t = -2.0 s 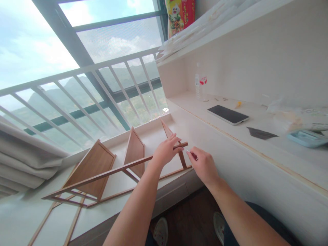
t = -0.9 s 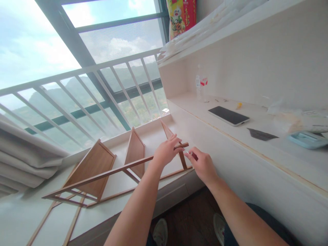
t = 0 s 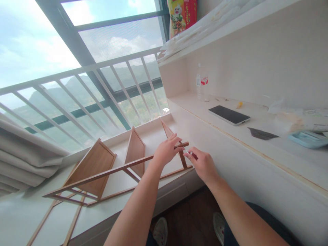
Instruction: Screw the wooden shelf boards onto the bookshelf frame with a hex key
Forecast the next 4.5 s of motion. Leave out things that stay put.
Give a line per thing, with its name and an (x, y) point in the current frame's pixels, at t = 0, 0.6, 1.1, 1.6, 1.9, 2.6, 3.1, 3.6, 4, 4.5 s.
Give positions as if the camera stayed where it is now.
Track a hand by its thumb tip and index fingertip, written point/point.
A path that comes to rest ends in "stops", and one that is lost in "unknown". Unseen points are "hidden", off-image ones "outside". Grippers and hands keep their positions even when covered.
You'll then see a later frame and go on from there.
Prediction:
right hand: (185, 154)/(188, 157) (184, 154)/(188, 157) (184, 154)/(188, 157) (185, 154)/(188, 157) (184, 154)/(188, 158) (186, 152)/(188, 160) (186, 152)/(188, 162) (187, 152)/(191, 164) (187, 152)/(191, 162) (188, 153)/(190, 161)

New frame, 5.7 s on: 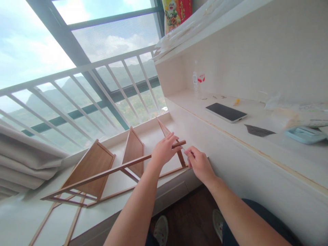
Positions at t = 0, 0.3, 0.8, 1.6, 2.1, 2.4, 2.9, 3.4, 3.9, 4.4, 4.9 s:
right hand: (185, 151)/(187, 158) (185, 151)/(187, 160) (182, 154)/(184, 163) (182, 153)/(185, 163) (183, 154)/(186, 162) (184, 152)/(187, 161) (184, 151)/(181, 165) (185, 151)/(179, 161) (180, 156)/(184, 168) (184, 153)/(185, 163) (184, 154)/(185, 164)

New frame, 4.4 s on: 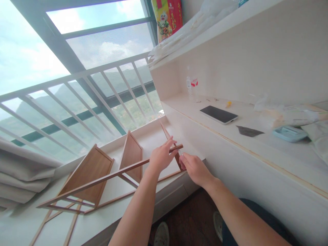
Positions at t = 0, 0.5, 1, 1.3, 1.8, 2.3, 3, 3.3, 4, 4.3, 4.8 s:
right hand: (181, 157)/(183, 166) (181, 157)/(183, 167) (181, 156)/(185, 166) (181, 156)/(186, 166) (182, 156)/(185, 164) (180, 159)/(183, 167) (182, 157)/(185, 165) (182, 157)/(185, 165) (177, 164)/(181, 170) (178, 161)/(183, 170) (179, 157)/(186, 169)

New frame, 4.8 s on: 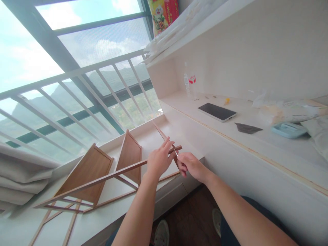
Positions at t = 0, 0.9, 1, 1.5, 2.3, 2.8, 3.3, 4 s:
wooden bookshelf frame with shelves: (116, 174) (114, 176) (114, 176) (114, 176) (113, 177) (112, 178) (111, 179) (113, 176)

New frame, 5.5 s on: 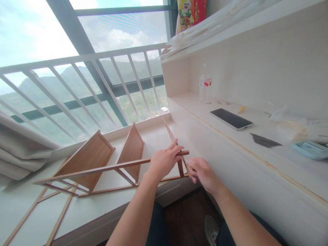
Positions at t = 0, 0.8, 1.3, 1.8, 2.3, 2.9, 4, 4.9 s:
right hand: (187, 159)/(195, 173) (187, 160)/(194, 172) (183, 164)/(189, 169) (184, 164)/(190, 170) (184, 161)/(184, 173) (183, 160)/(179, 170) (184, 159)/(184, 169) (185, 159)/(191, 171)

